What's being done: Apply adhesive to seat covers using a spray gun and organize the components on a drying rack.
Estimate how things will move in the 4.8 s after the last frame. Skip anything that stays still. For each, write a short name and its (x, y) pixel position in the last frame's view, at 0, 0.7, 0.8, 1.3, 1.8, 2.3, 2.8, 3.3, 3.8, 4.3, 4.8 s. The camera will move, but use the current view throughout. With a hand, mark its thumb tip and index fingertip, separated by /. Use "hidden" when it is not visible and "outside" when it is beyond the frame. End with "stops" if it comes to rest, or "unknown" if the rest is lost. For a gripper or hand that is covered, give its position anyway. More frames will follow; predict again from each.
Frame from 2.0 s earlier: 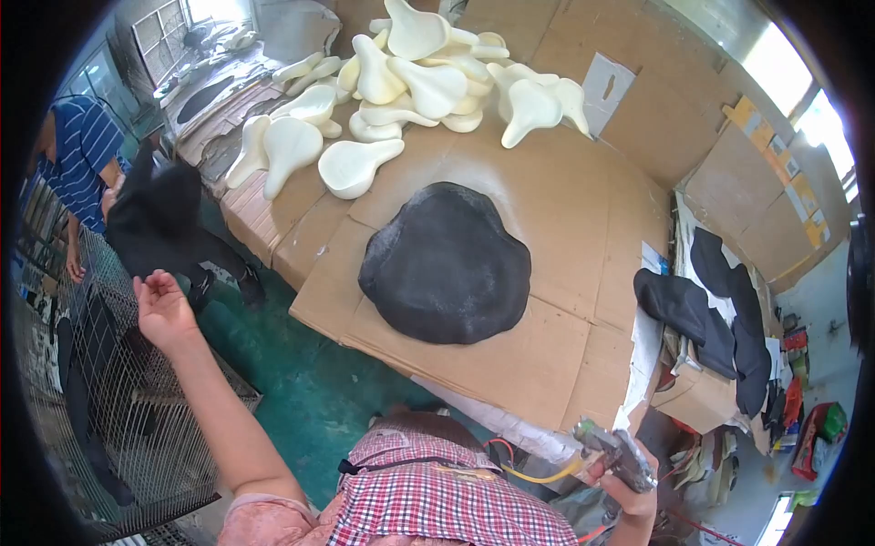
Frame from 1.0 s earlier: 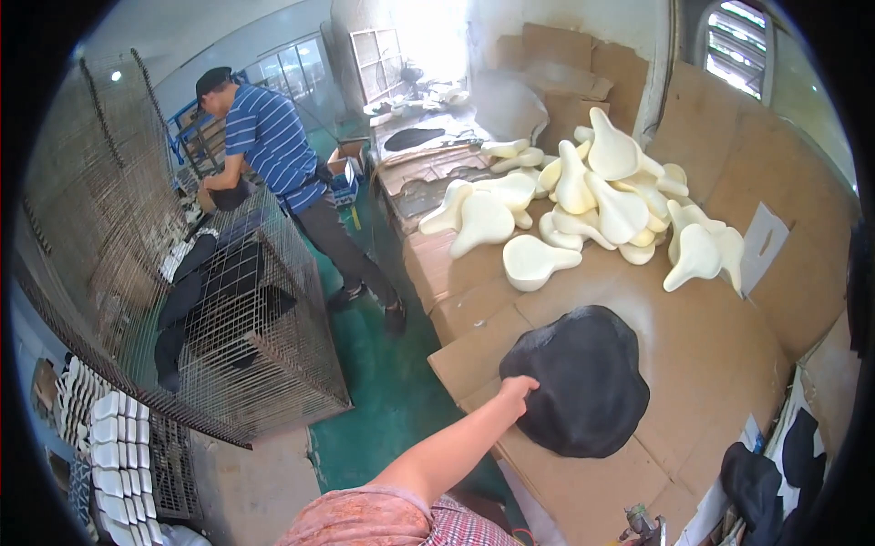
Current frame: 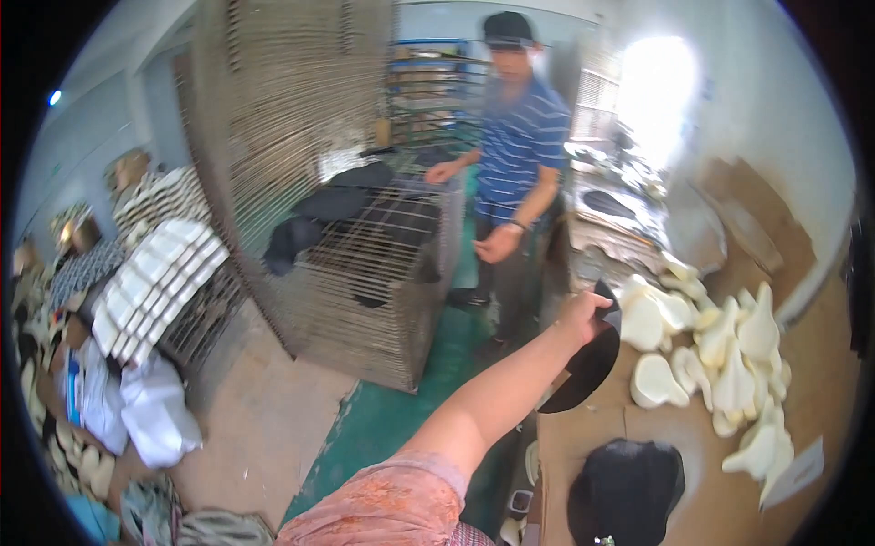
black seat cover: (591, 358) (488, 239) (467, 201) (467, 201) hidden hidden hidden hidden hidden hidden hidden
black seat cover: (626, 494) (626, 494) (626, 494) (626, 494) (626, 494) (626, 494) (626, 494) (649, 499) (652, 492) (673, 483) (607, 335)
left hand: (608, 303)/(614, 283) (493, 269)/(489, 254) (482, 276)/(479, 264) (499, 384)/(508, 393) (521, 411)/(524, 414) (554, 461)/(558, 457) (581, 472)/(584, 463) (581, 477)/(586, 465) (591, 476)/(593, 464) (679, 436)/(688, 419) (580, 266)/(583, 263)
right hand: outside (652, 385)/(647, 371) (636, 437)/(636, 420) outside outside outside outside outside outside outside outside

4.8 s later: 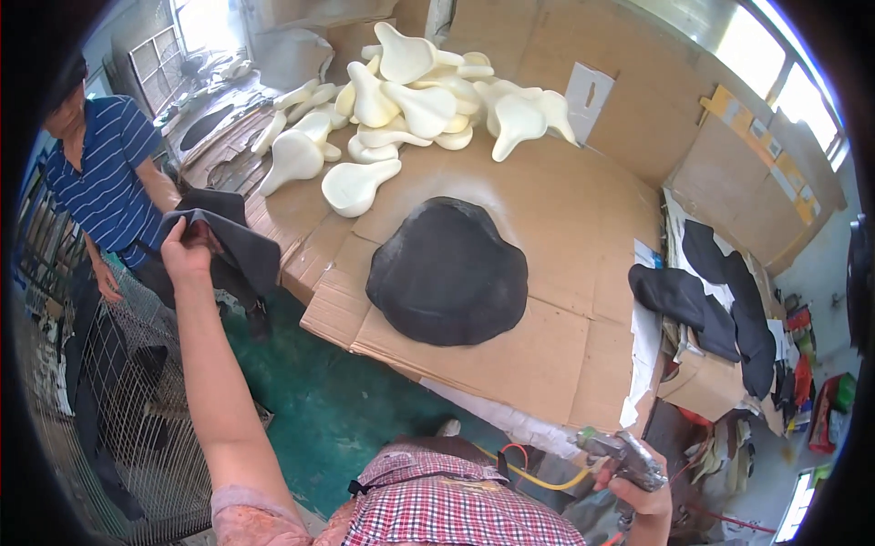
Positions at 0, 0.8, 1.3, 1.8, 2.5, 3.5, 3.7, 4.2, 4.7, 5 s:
metal spray gun: (626, 459) (646, 398) (639, 406) (641, 420) (576, 345) (521, 356) (491, 365) (417, 386) (507, 366) (553, 447)
black seat cover: (226, 243) (228, 266) (216, 229) (142, 248) (142, 248) hidden hidden hidden hidden hidden
black seat cover: (448, 272) (448, 272) (448, 272) (448, 272) (463, 260) (285, 261) (233, 273) (178, 291) (165, 296) (184, 277)
left hand: (181, 219)/(183, 214) (166, 250)/(164, 246) (160, 265)/(165, 260) (401, 326)/(391, 319) (426, 292)/(423, 293) (218, 290)/(228, 271) (180, 304)/(186, 288) (155, 323)/(162, 309) (117, 308)/(123, 297) (130, 294)/(139, 285)
right hand: (614, 486)/(616, 438) (631, 417)/(643, 379) (628, 436)/(627, 391) (632, 447)/(634, 402) (594, 371)/(585, 356) (543, 365)/(530, 351) (511, 382)/(499, 365) (438, 413)/(429, 393) (483, 400)/(498, 352) (531, 473)/(555, 423)

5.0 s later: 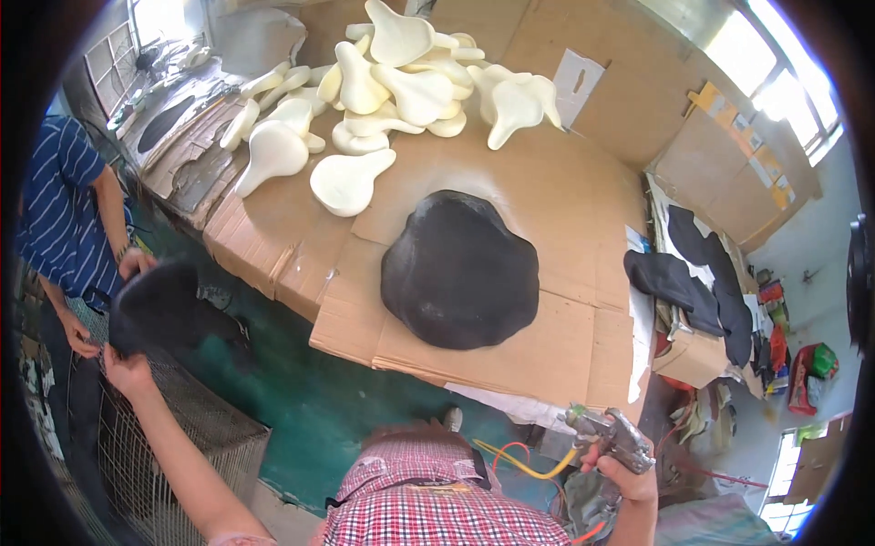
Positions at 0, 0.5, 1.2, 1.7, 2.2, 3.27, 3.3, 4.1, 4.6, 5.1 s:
metal spray gun: (612, 437) (632, 421) (668, 372) (659, 383) (676, 367) (670, 397) (674, 395) (671, 410) (679, 384) (682, 376)
black seat cover: (167, 314) (84, 253) (84, 253) (84, 253) hidden hidden hidden hidden hidden hidden
black seat cover: (459, 270) (459, 270) (459, 270) (459, 270) (458, 272) (256, 290) (241, 297) (62, 390) stops
left hand: (107, 342)/(113, 329) (262, 357)/(257, 355) (405, 324)/(392, 314) (401, 320)/(390, 318) (402, 319)/(395, 316) (161, 287)/(171, 260) (150, 293)/(161, 264) (370, 331)/(361, 322) (405, 318)/(396, 318) (407, 313)/(405, 317)
right hand: (600, 463)/(608, 416) (622, 446)/(621, 407) (660, 396)/(656, 360) (654, 409)/(647, 372) (668, 391)/(666, 355) (659, 422)/(660, 384) (662, 420)/(664, 382) (664, 434)/(663, 395) (668, 414)/(667, 376) (671, 403)/(672, 366)

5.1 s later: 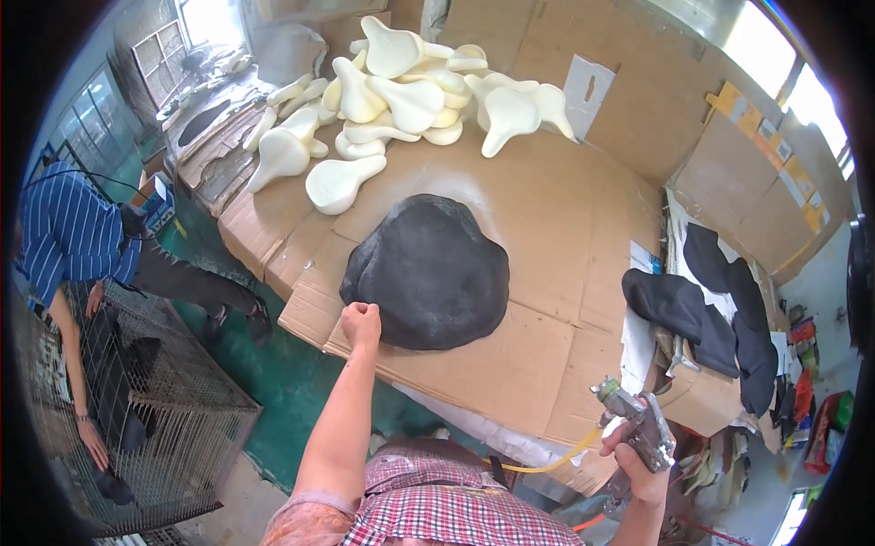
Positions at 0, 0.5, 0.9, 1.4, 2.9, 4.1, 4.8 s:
metal spray gun: (640, 423) (616, 469) (611, 484) (589, 513) (615, 477) (615, 507) (611, 494)
black seat cover: (425, 272) (422, 277) (289, 294) (172, 275) (79, 385) hidden hidden
black seat cover: hidden hidden (425, 273) (425, 273) (424, 275) (207, 285) (68, 312)
left hand: (368, 308)/(367, 312) (366, 311)/(352, 307) (234, 259)/(237, 250) (147, 276)/(154, 266) (365, 303)/(363, 305) (151, 264)/(153, 254) (315, 300)/(310, 290)
right hand: (617, 456)/(629, 408) (602, 497)/(605, 451) (592, 513)/(602, 464) (566, 542)/(579, 492) (598, 504)/(607, 456) (589, 528)/(614, 478) (587, 519)/(608, 471)

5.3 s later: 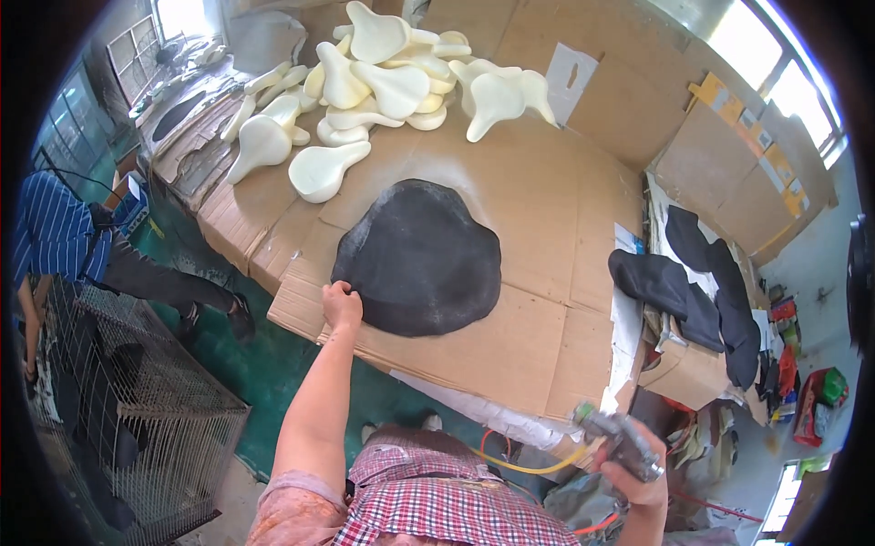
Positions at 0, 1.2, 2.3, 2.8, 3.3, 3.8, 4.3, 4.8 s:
metal spray gun: (623, 440) (627, 445) (625, 426) (637, 440) (616, 447) (623, 455) (608, 477) (630, 449)
black seat cover: (417, 258) (235, 255) (187, 287) (72, 263) hidden hidden hidden hidden
black seat cover: hidden (415, 259) (415, 259) (415, 259) (420, 258) (357, 254) (182, 303) (169, 305)
left hand: (352, 295)/(347, 291) (173, 244)/(175, 232) (143, 281)/(145, 271) (353, 300)/(344, 290) (355, 294)/(346, 289) (250, 244)/(258, 231) (130, 284)/(133, 279) (119, 290)/(119, 281)
right hand: (600, 470)/(608, 422) (606, 479)/(618, 428) (606, 458)/(614, 409) (620, 471)/(629, 422) (601, 479)/(603, 431) (609, 484)/(616, 434) (597, 503)/(603, 454) (610, 472)/(623, 430)

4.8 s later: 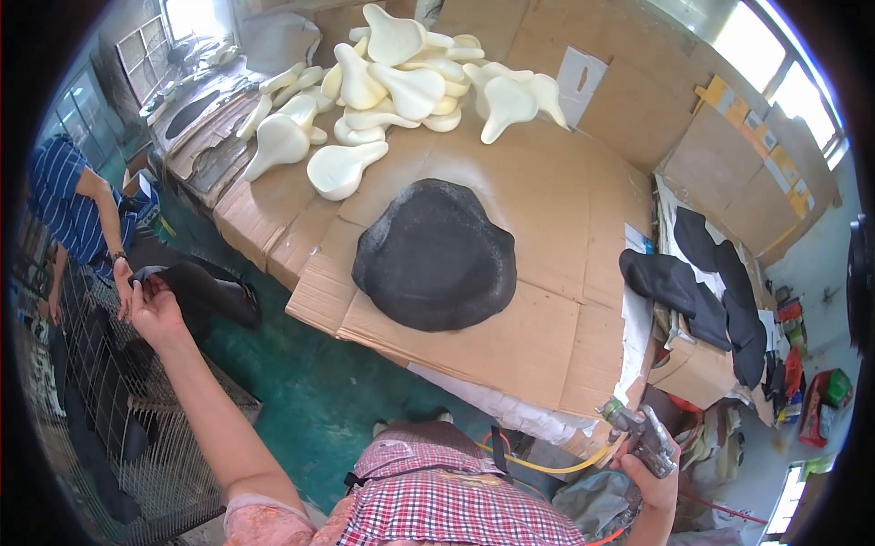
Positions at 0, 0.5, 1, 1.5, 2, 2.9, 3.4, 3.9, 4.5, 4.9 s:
metal spray gun: (644, 435) (634, 426) (635, 446) (649, 428) (645, 446) (631, 426) (647, 433) (629, 445) (639, 426) (652, 440)
black seat cover: (191, 293) (189, 260) (69, 302) hidden hidden hidden hidden hidden hidden hidden
black seat cover: (435, 255) (435, 255) (436, 254) (433, 258) (228, 278) (185, 295) (140, 211) (140, 211) hidden hidden
black seat cover: hidden hidden hidden hidden (442, 253) (442, 253) (442, 253) (448, 252) (452, 240) (259, 264)
left hand: (134, 282)/(134, 273) (147, 280)/(151, 275) (382, 304)/(368, 298) (346, 235)/(352, 228) (166, 276)/(172, 261) (130, 302)/(136, 289) (279, 275)/(279, 273) (379, 298)/(370, 297) (380, 230)/(378, 217) (170, 243)/(184, 229)
right hand: (625, 458)/(636, 417) (616, 457)/(624, 406) (618, 472)/(627, 425) (636, 454)/(644, 406) (630, 473)/(638, 426) (625, 451)/(632, 403) (629, 460)/(641, 414) (618, 473)/(621, 428) (625, 455)/(634, 405) (633, 461)/(649, 415)

